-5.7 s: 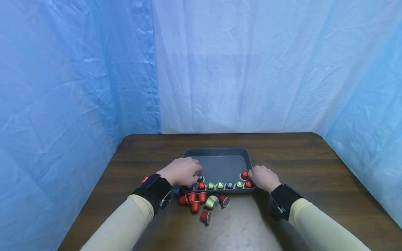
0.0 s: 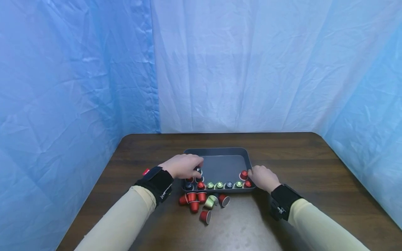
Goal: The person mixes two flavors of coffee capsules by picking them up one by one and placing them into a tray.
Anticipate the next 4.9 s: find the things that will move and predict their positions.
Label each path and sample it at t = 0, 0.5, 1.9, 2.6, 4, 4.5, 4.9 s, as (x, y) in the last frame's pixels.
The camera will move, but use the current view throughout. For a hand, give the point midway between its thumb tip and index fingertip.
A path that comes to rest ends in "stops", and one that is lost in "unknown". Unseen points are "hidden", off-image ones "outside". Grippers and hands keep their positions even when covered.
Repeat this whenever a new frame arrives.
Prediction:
dark blue coffee capsule: (199, 171) (204, 173) (207, 176) stops
left hand: (199, 174) (204, 174) (207, 177) (205, 178) (188, 198) (185, 205) (184, 208)

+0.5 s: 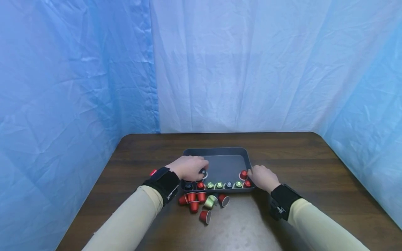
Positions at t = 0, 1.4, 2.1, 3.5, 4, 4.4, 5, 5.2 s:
left hand: (203, 174) (207, 177) (205, 178) (187, 198) (185, 205) (184, 208) (183, 207) (185, 202)

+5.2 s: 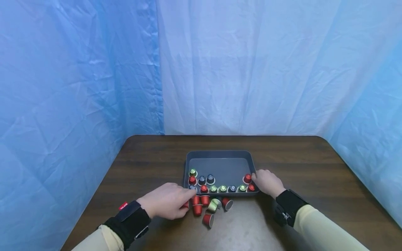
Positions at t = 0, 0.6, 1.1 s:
red coffee capsule: (186, 204) (188, 188) (194, 178)
left hand: (188, 205) (189, 189) (194, 181)

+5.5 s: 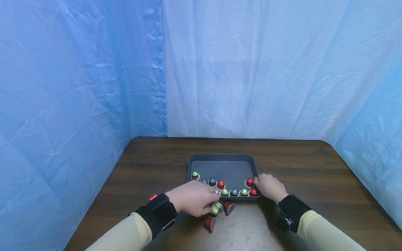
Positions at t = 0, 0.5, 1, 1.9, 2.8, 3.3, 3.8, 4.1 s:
green coffee capsule: (215, 209) (214, 210) (210, 213) (208, 214) (212, 208) (214, 201) (213, 189) (212, 182)
left hand: (211, 208) (209, 216) (207, 215) (206, 215) (211, 210) (212, 201) (211, 190) (211, 182)

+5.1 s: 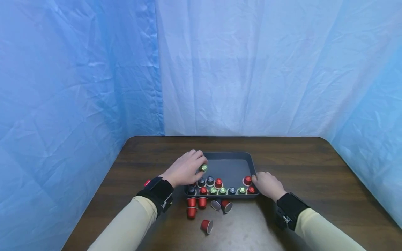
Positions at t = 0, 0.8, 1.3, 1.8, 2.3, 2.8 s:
left hand: (203, 169) (202, 171) (201, 173) (201, 172) (204, 176) (213, 187)

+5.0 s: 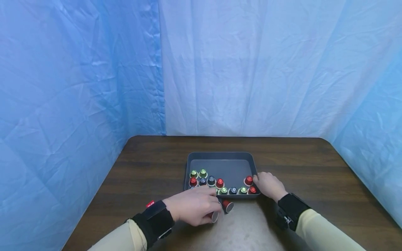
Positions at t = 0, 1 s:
red coffee capsule: (213, 216) (211, 179)
left hand: (215, 217) (210, 180)

